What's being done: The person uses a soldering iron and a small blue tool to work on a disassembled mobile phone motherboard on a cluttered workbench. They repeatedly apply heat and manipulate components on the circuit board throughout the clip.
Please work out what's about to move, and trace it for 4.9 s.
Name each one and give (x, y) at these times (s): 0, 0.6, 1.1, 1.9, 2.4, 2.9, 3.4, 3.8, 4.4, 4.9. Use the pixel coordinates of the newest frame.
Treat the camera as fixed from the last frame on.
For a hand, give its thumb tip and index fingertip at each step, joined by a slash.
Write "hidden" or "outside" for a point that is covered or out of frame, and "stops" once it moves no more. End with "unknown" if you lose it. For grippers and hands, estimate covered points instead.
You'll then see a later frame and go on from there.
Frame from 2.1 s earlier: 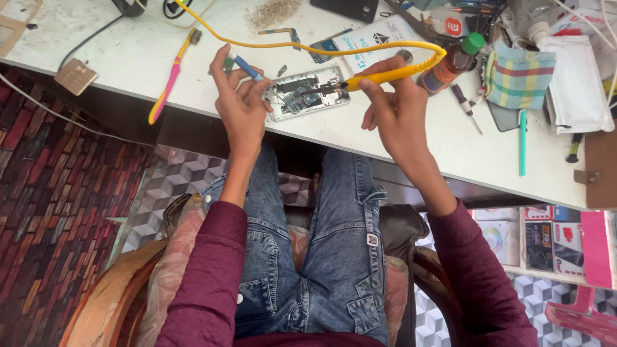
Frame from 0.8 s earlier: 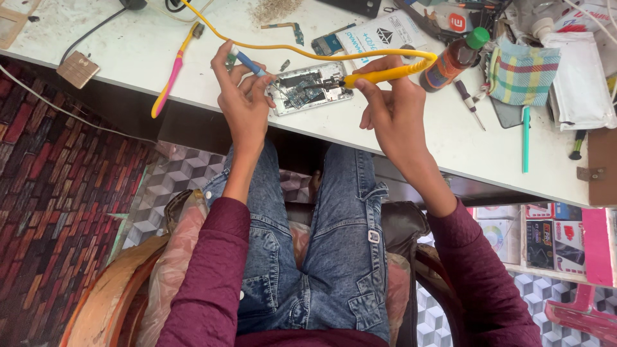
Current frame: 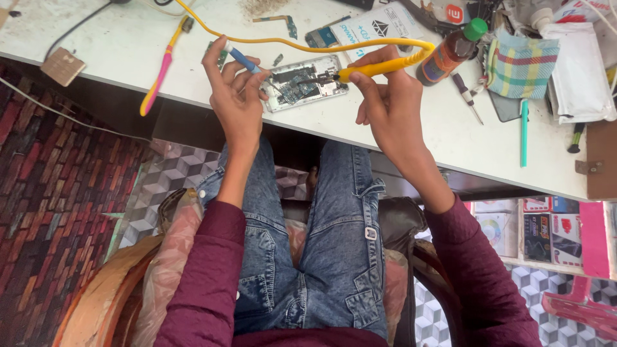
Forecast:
yellow soldering iron: (372, 69) (363, 66) (368, 66) (388, 55) (428, 39) (468, 22) (464, 22) (432, 34) (373, 62) (367, 64)
small blue screwdriver: (248, 65) (271, 66) (283, 67) (283, 65) (245, 72) (243, 96) (204, 88) (234, 88) (251, 65) (250, 65)
left hand: (256, 73)/(221, 38) (270, 74)/(262, 37) (275, 78)/(283, 43) (276, 77)/(280, 40) (259, 79)/(216, 58) (260, 102)/(210, 87) (230, 91)/(151, 88) (250, 92)/(195, 76) (259, 74)/(228, 52) (260, 72)/(225, 48)
right hand: (354, 73)/(359, 65) (350, 72)/(355, 65) (351, 72)/(357, 65) (372, 56)/(377, 48) (496, 14)/(493, 7) (481, 18)/(477, 15) (457, 19)/(456, 21) (436, 33)/(432, 28) (367, 56)/(372, 49) (359, 51)/(362, 44)

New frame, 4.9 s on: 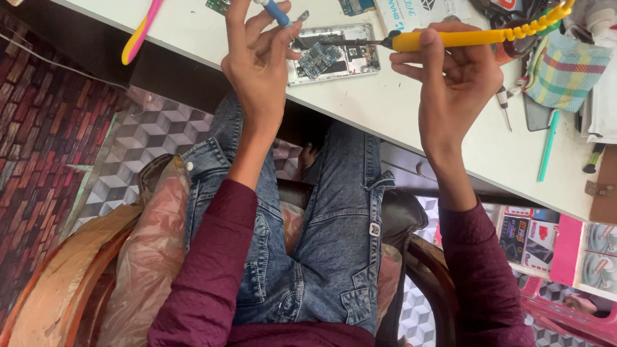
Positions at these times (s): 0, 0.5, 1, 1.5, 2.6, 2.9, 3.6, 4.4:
yellow soldering iron: (432, 40) (425, 42) (427, 46) (420, 50) (417, 47) (418, 45) outside outside
small blue screwdriver: (280, 15) (278, 13) (292, 18) (291, 15) (290, 20) (289, 12) (302, 21) (300, 21)
left hand: (289, 27)/outside (285, 23)/outside (292, 31)/outside (291, 28)/outside (291, 28)/outside (285, 29)/outside (299, 29)/outside (304, 33)/outside
right hand: (430, 20)/(430, 12) (418, 29)/(423, 24) (423, 27)/(422, 30) (409, 30)/(407, 34) (401, 41)/(406, 40) (403, 40)/(409, 40) outside outside

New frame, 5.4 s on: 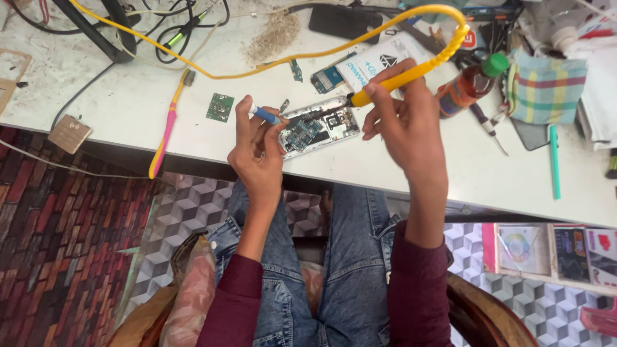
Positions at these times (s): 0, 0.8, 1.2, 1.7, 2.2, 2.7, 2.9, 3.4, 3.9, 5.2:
yellow soldering iron: (382, 88) (374, 94) (380, 95) (378, 96) (379, 96) (380, 98) (381, 99) (383, 100) (386, 99) (375, 99)
right hand: (372, 87)/(377, 83) (361, 94)/(366, 91) (370, 92)/(375, 91) (370, 93)/(374, 92) (369, 95)/(375, 93) (373, 94)/(378, 92) (375, 95)/(378, 92) (376, 98)/(381, 96) (378, 95)/(384, 94) (364, 97)/(373, 95)

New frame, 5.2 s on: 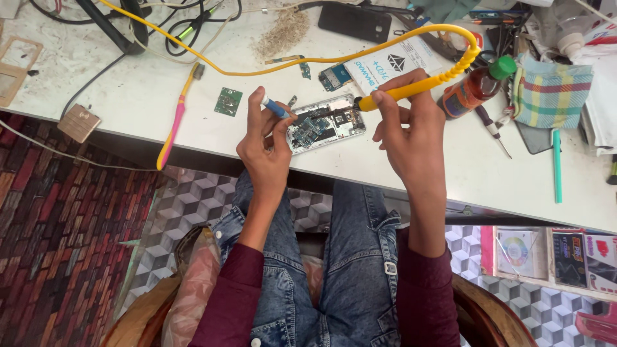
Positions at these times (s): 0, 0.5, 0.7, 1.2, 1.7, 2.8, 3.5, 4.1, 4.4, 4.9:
yellow soldering iron: (389, 96) (387, 97) (389, 95) (388, 97) (389, 97) (390, 98) (388, 98) (389, 98) (398, 111) (416, 112)
right hand: (378, 94)/(387, 93) (376, 94)/(385, 92) (377, 92)/(385, 88) (377, 93)/(384, 93) (378, 95)/(386, 94) (380, 95)/(388, 95) (378, 95)/(386, 96) (379, 98)/(388, 97) (389, 108)/(394, 106) (404, 110)/(404, 103)

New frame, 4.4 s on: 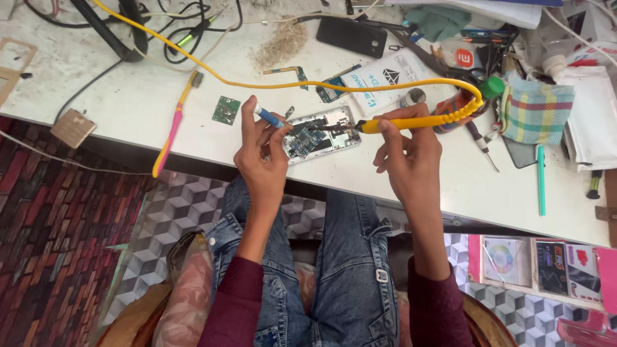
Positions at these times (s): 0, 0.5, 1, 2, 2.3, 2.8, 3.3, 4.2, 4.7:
yellow soldering iron: (392, 124) (410, 125) (507, 102) (497, 111) (415, 123) (391, 133) (375, 139) (364, 148) (366, 145)
right hand: (384, 122)/(389, 120) (399, 124)/(398, 117) (497, 97)/(502, 90) (484, 107)/(489, 100) (409, 117)/(411, 110) (382, 132)/(385, 124) (367, 134)/(369, 127) (352, 148)/(354, 141) (355, 145)/(361, 139)

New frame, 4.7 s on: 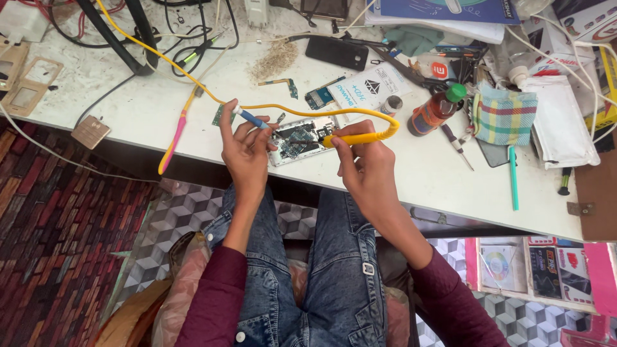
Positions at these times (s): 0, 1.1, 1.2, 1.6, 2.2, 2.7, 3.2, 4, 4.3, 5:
yellow soldering iron: (345, 141) (334, 142) stops
small blue screwdriver: (255, 121) (241, 193) (242, 188) (220, 193) (227, 191) (228, 202) (239, 209) (224, 215) (214, 219) hidden
left hand: (267, 128)/(234, 99) (244, 211)/(246, 210) (237, 208)/(247, 203) (227, 188)/(223, 181) (231, 195)/(230, 187) (230, 201)/(231, 196) (243, 215)/(242, 208) (224, 217)/(225, 209) (228, 212)/(233, 206) (221, 178)/(221, 175)
right hand: (335, 141)/(341, 136) (326, 141)/(330, 138) stops

